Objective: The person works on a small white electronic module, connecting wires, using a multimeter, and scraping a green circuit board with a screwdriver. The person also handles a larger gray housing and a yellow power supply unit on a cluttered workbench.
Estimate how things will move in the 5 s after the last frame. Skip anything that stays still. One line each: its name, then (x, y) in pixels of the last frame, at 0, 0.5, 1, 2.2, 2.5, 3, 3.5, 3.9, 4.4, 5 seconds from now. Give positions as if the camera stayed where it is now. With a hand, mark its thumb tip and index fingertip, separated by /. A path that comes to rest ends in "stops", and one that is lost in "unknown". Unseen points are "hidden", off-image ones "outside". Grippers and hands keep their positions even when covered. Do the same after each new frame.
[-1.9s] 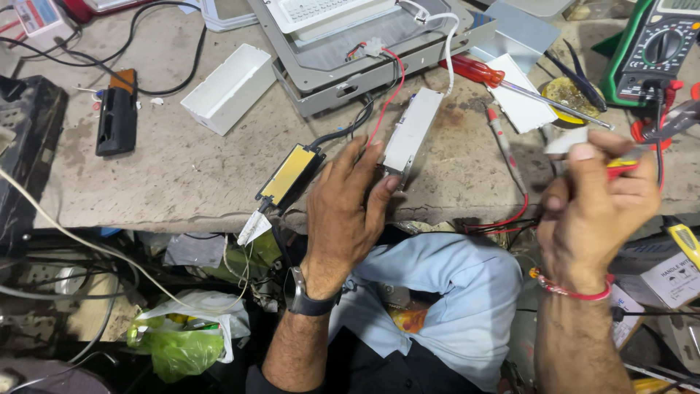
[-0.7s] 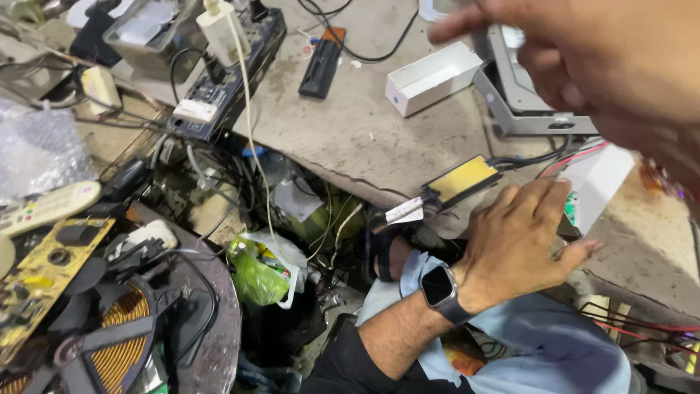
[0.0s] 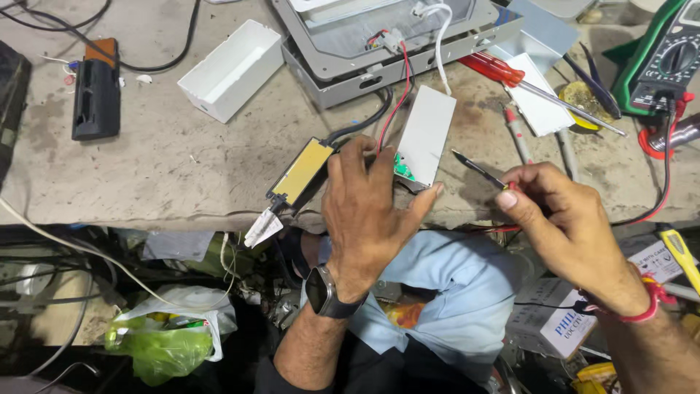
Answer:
craft knife with red and yellow handle: (500, 183) (469, 186) (453, 187) (473, 209) (477, 184) (462, 174) (472, 184) (453, 205) (445, 198) (439, 194)
left hand: (436, 193)/(390, 151) (427, 198)/(390, 154) (424, 199)/(388, 155) (429, 198)/(388, 149) (421, 193)/(388, 147) (420, 188)/(389, 158) (415, 188)/(395, 163) (409, 195)/(370, 130) stops
right hand: (510, 200)/(511, 186) (477, 197)/(478, 182) (477, 211)/(466, 180) (486, 218)/(486, 200) (486, 192)/(486, 186) (473, 183)/(473, 173) (475, 198)/(468, 176) (469, 220)/(450, 191) (467, 217)/(445, 190) (459, 213)/(435, 188)

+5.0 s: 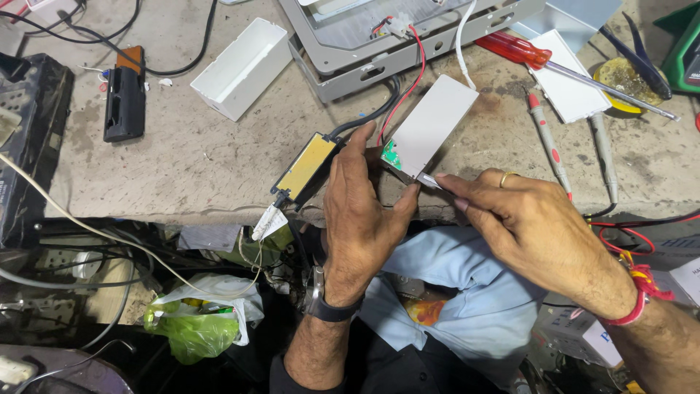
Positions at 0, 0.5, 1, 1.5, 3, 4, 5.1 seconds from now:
craft knife with red and yellow handle: (446, 189) (446, 185) (446, 185) (495, 166) (439, 163) (446, 144) (434, 151)
jagged white casing fragment: (410, 173) (409, 170) (406, 169) hidden (205, 159) stops
left hand: (415, 188)/(367, 122) (422, 196)/(396, 143) (399, 187)/(405, 168) (396, 224)/(398, 208) (420, 185)/(356, 128) stops
right hand: (468, 210)/(443, 183) (463, 206)/(437, 175) (472, 209)/(449, 179) (502, 180)/(493, 157) (487, 209)/(445, 159) (505, 187)/(451, 142) (507, 179)/(450, 140)

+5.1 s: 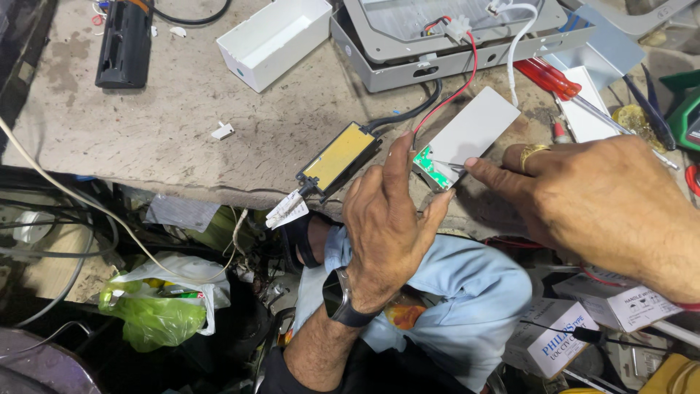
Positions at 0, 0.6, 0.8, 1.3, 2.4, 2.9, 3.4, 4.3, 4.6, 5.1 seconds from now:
white electronic module with green circuit board: (466, 138) (471, 144) (473, 144) (474, 142) (475, 147) (478, 141) (480, 146) (473, 147) stops
craft knife with red and yellow handle: (462, 166) (463, 172) (465, 174) (469, 181) (494, 227) (538, 239) (531, 240) (518, 238) (513, 234) (506, 222)
left hand: (450, 198)/(403, 132) (449, 201)/(402, 131) (452, 200)/(397, 131) (450, 200)/(401, 132) (462, 208)/(428, 143) (491, 198)/(473, 156) (473, 218)/(470, 152) (465, 216)/(462, 152) stops
right hand: (530, 206)/(480, 159) (521, 225)/(481, 166) (526, 229)/(479, 169) (518, 239)/(477, 176) (508, 247)/(509, 222) (543, 265)/(554, 242) (535, 277)/(540, 250) (513, 277)/(522, 246) (507, 270)/(516, 242) (498, 255)/(507, 230)

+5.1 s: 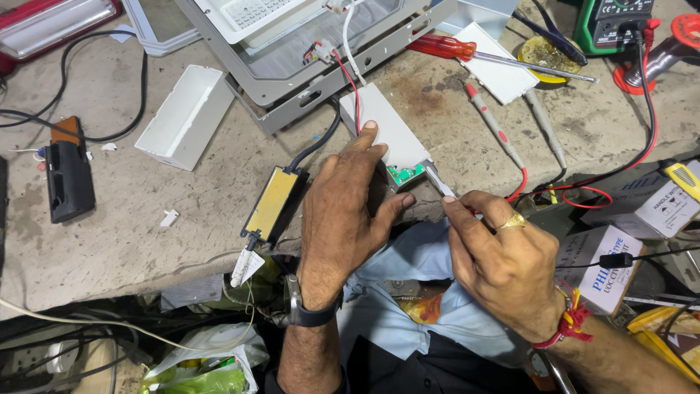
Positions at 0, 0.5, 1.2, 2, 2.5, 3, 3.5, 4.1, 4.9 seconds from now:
white electronic module with green circuit board: (386, 132) (387, 131) (388, 128) (389, 131) (388, 129) (387, 127) (388, 129) (389, 130) (401, 135)
craft knife with red and yellow handle: (446, 192) (454, 179) (457, 186) (476, 185) (466, 182) (460, 186) (463, 190) (461, 191) (484, 186)
left hand: (410, 201)/(382, 147) (403, 200)/(385, 148) (419, 189)/(386, 137) (420, 192)/(387, 137) (419, 193)/(387, 135) (419, 192)/(383, 126) (418, 195)/(382, 129) (421, 193)/(386, 129) (416, 119)/(406, 119)
right hand: (454, 224)/(447, 199) (459, 202)/(458, 185) (457, 204)/(463, 193) (482, 199)/(484, 197) (473, 194)/(475, 195) (462, 204)/(465, 188) (472, 206)/(467, 198) (465, 208)/(469, 187) (483, 203)/(482, 179)

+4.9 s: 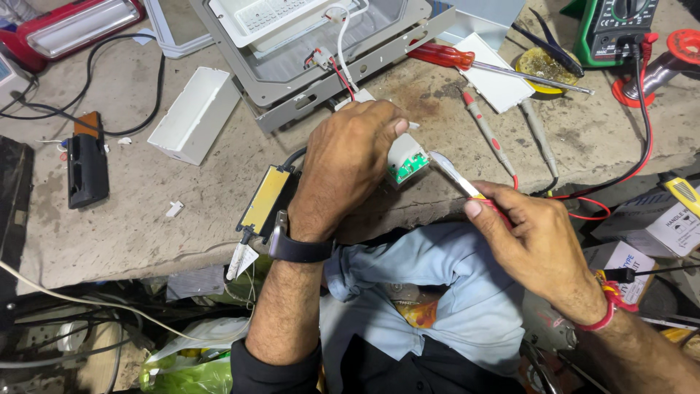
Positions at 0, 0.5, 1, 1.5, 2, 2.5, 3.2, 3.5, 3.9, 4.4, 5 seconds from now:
white electronic module with green circuit board: (390, 140) (381, 135) (381, 135) (365, 132) (365, 131) (365, 130) (368, 133) (368, 134) (369, 132) stops
craft knife with red and yellow handle: (474, 193) (488, 171) (475, 137) (432, 137) (401, 147) (399, 159) (393, 144) (388, 153) (384, 157) (396, 149) (416, 141)
left hand: (404, 125)/(396, 125) (356, 165)/(354, 145) (445, 179)/(335, 130) (390, 181)/(294, 140) (394, 181)/(301, 143) (387, 189)/(304, 151) (388, 187)/(308, 150) (389, 188)/(310, 150) (388, 188)/(306, 148) (391, 191)/(338, 151) (378, 180)/(365, 164)
right hand: (471, 209)/(472, 186) (499, 185)/(495, 167) (483, 147)/(484, 137) (467, 145)/(435, 127) (456, 160)/(401, 138) (452, 176)/(402, 146) (450, 143)/(395, 132) (443, 156)/(390, 144) (433, 164)/(384, 146) (426, 143)/(394, 142) (445, 143)/(418, 132)

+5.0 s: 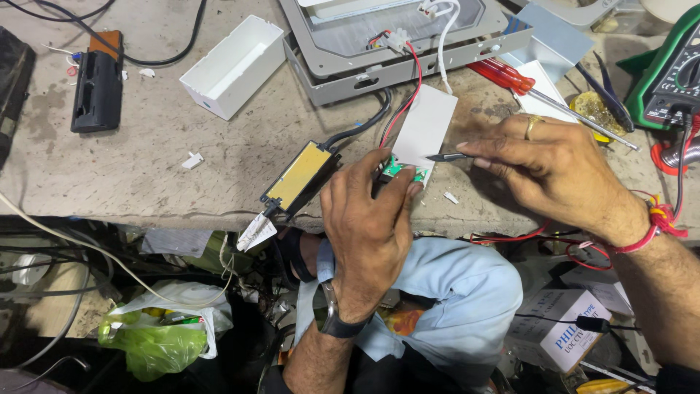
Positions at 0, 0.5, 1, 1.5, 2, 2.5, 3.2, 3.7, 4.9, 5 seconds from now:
craft knife with red and yellow handle: (463, 156) (489, 206) (491, 199) (534, 185) (520, 179) (507, 216) (539, 225) (557, 230) (450, 159) (449, 156)
tiny white casing chip: (451, 197) (451, 196) (456, 186) (476, 177) (464, 178) (448, 219) hidden hidden hidden hidden
thin white casing strip: (418, 166) (402, 169) (388, 172) (373, 174) (376, 211) (379, 246) hidden hidden hidden hidden
left hand: (421, 187)/(412, 167) (397, 170)/(395, 160) (366, 202)/(370, 178) (363, 208)/(367, 184) (363, 195)/(365, 178) (371, 244)/(384, 242) (408, 367)/(407, 348) unknown
right hand: (491, 166)/(469, 148) (460, 206)/(469, 193) (465, 192)/(473, 185) (486, 181)/(481, 181) (475, 180)/(471, 185) (456, 221)/(453, 226) (518, 214)/(511, 210) (521, 232)/(514, 219) (462, 165)/(485, 165) (460, 164)/(480, 162)

